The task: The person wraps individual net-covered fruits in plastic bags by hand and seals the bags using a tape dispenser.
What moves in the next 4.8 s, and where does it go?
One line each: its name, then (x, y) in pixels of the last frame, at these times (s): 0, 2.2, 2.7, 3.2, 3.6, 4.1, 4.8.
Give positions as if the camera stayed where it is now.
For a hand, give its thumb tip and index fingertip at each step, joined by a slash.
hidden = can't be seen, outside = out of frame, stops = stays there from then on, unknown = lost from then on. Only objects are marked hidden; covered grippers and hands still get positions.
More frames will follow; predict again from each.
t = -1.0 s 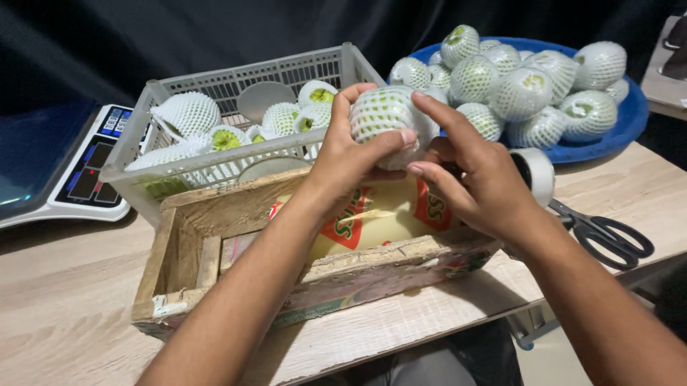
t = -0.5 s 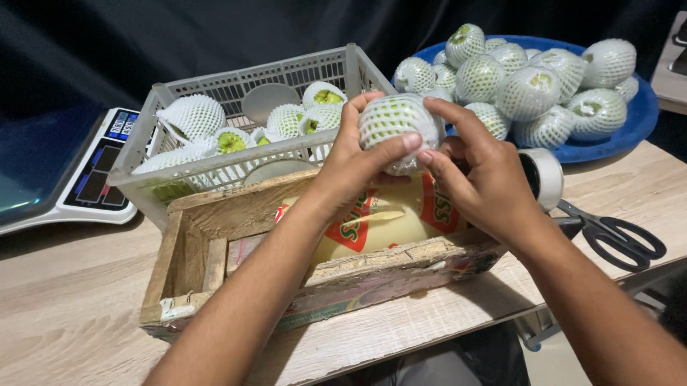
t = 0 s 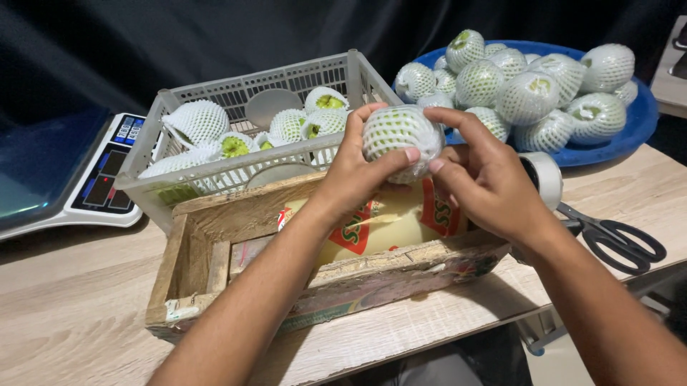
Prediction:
green fruit in white foam net and clear plastic wrap: (401, 143) (362, 138) (365, 140) (370, 140) (358, 117) (352, 104) (368, 75)
left hand: (414, 157)/(387, 110) (358, 124)/(343, 104) (364, 126)/(350, 106) (368, 127)/(351, 105) (371, 148)/(330, 86) (358, 150)/(301, 59) (337, 96)/(306, 51)

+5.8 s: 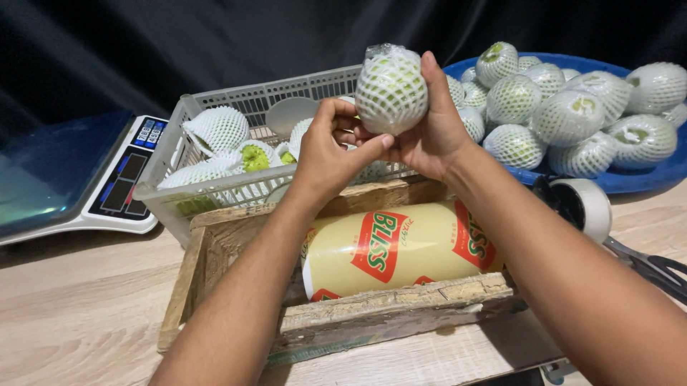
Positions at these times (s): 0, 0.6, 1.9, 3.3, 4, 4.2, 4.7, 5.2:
green fruit in white foam net and clear plastic wrap: (392, 92) (376, 97) (380, 118) (387, 109) (385, 101) (385, 108) (373, 127) (378, 118)
left hand: (388, 141)/(358, 117) (345, 107)/(351, 116) (354, 118)/(342, 142) (330, 99)/(337, 98) (327, 97)/(327, 109) (344, 113)/(340, 120) (333, 110)/(336, 118) (310, 121)/(332, 116)
right hand: (430, 58)/(363, 90) (372, 138)/(378, 71) (373, 160)/(382, 87) (381, 148)/(393, 71) (377, 142)/(395, 74) (381, 149)/(393, 75) (373, 166)/(368, 89) (380, 159)/(380, 79)

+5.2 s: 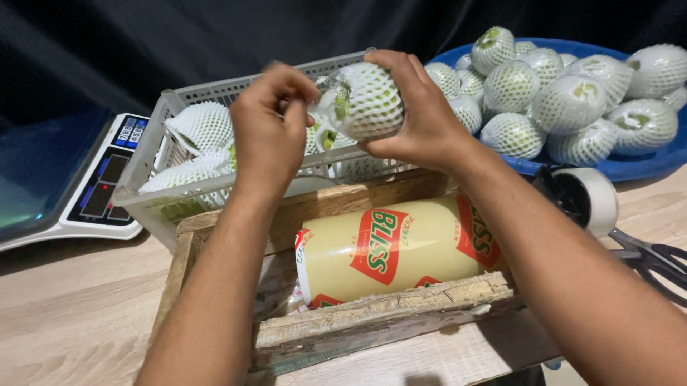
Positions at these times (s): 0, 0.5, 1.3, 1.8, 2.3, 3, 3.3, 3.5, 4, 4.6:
green fruit in white foam net and clear plastic wrap: (365, 101) (365, 102) (362, 106) (365, 101) (360, 118) (353, 116) (346, 100) (350, 88) (341, 100) (339, 116)
left hand: (293, 106)/(315, 100) (335, 113)/(340, 86) (296, 107)/(320, 103) (316, 91)/(315, 89) (316, 115)/(340, 79) (299, 89)/(308, 81) (289, 87)/(304, 80) (288, 75)/(304, 72) (280, 82)/(295, 75) (290, 86)/(305, 79)
right hand: (368, 145)/(366, 59) (364, 145)/(364, 61) (357, 150)/(361, 68) (357, 139)/(370, 77) (357, 162)/(357, 93) (353, 131)/(341, 89) (329, 152)/(349, 48) (403, 61)/(374, 44) (338, 145)/(354, 63) (343, 156)/(343, 79)

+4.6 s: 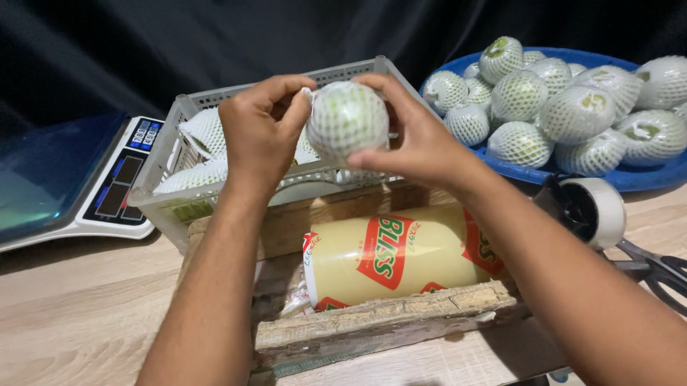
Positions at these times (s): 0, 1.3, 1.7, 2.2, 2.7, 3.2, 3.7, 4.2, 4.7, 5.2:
green fruit in white foam net and clear plastic wrap: (348, 122) (352, 116) (358, 123) (360, 128) (359, 117) (368, 102) (372, 96) (366, 102) (357, 110) (348, 114)
left hand: (301, 93)/(315, 86) (312, 93)/(323, 80) (316, 89)/(324, 77) (318, 90)/(333, 77) (320, 88)/(322, 78) (317, 101)/(330, 80) (322, 102)/(336, 88) (331, 98)/(319, 90) (329, 103)/(339, 95) (327, 101)/(352, 105)
right hand: (352, 162)/(352, 86) (370, 107)/(366, 94) (386, 87)/(330, 130) (394, 93)/(384, 92) (365, 135)/(371, 81) (352, 138)/(380, 62) (352, 132)/(384, 60) (344, 138)/(378, 65) (342, 148)/(370, 68) (339, 148)/(357, 70)

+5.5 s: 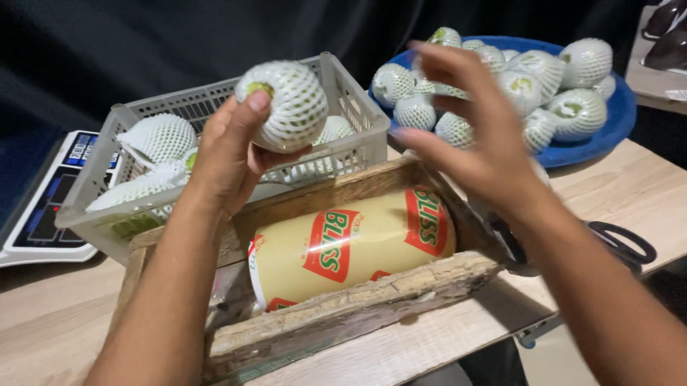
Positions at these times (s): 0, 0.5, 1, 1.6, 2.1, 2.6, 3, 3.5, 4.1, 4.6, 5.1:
green fruit in white foam net and clear plastic wrap: (282, 106) (443, 137) (445, 140) (442, 144) (442, 146) (443, 147) (446, 147) (453, 139) (307, 100) (260, 126) (258, 124)
small strip of clear tape: hidden hidden hidden hidden (499, 242) (502, 266) (500, 268) (501, 274) (492, 280) (271, 86) (276, 102)
left hand: (264, 98)/(280, 84) (462, 164)/(401, 116) (473, 138)/(403, 141) (470, 141)/(407, 145) (464, 149)/(409, 151) (465, 150)/(410, 152) (469, 152)/(413, 152) (485, 145)/(415, 140) (333, 107)/(282, 64) (269, 125)/(250, 94) (262, 114)/(241, 83)
right hand: (396, 133)/(416, 49) (493, 249)/(544, 202) (523, 210)/(499, 216) (490, 207)/(484, 216) (514, 234)/(505, 248) (520, 272)/(508, 285) (513, 268)/(507, 274) (516, 271)/(520, 292) (505, 275)/(524, 304) (260, 102)/(305, 119) (268, 118)/(308, 136)

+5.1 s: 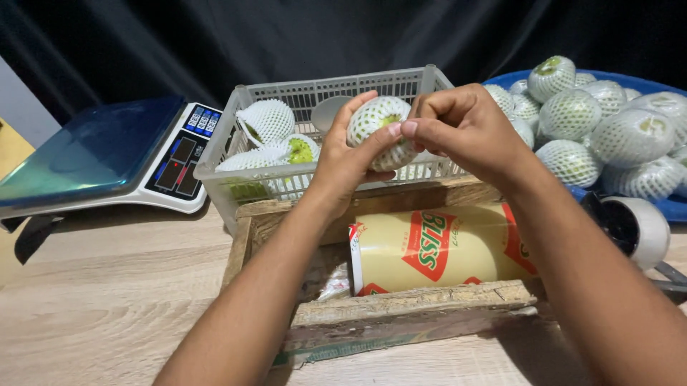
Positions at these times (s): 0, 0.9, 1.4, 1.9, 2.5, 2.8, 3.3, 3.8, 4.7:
small strip of clear tape: (413, 116) (409, 118) (413, 116) (409, 128) (405, 134) (413, 127) (426, 139) (440, 110) (408, 132)
left hand: (400, 125)/(371, 92) (389, 118)/(375, 99) (389, 119)/(374, 103) (394, 122)/(378, 104) (394, 122)/(377, 105) (394, 122)/(376, 103) (394, 124)/(378, 107) stops
right hand: (401, 130)/(435, 153) (403, 126)/(434, 146) (407, 126)/(429, 152) (418, 130)/(435, 157) (401, 149)/(414, 170) (411, 136)/(427, 158) (427, 141)/(440, 159) (458, 108)/(459, 134) (401, 134)/(423, 153)

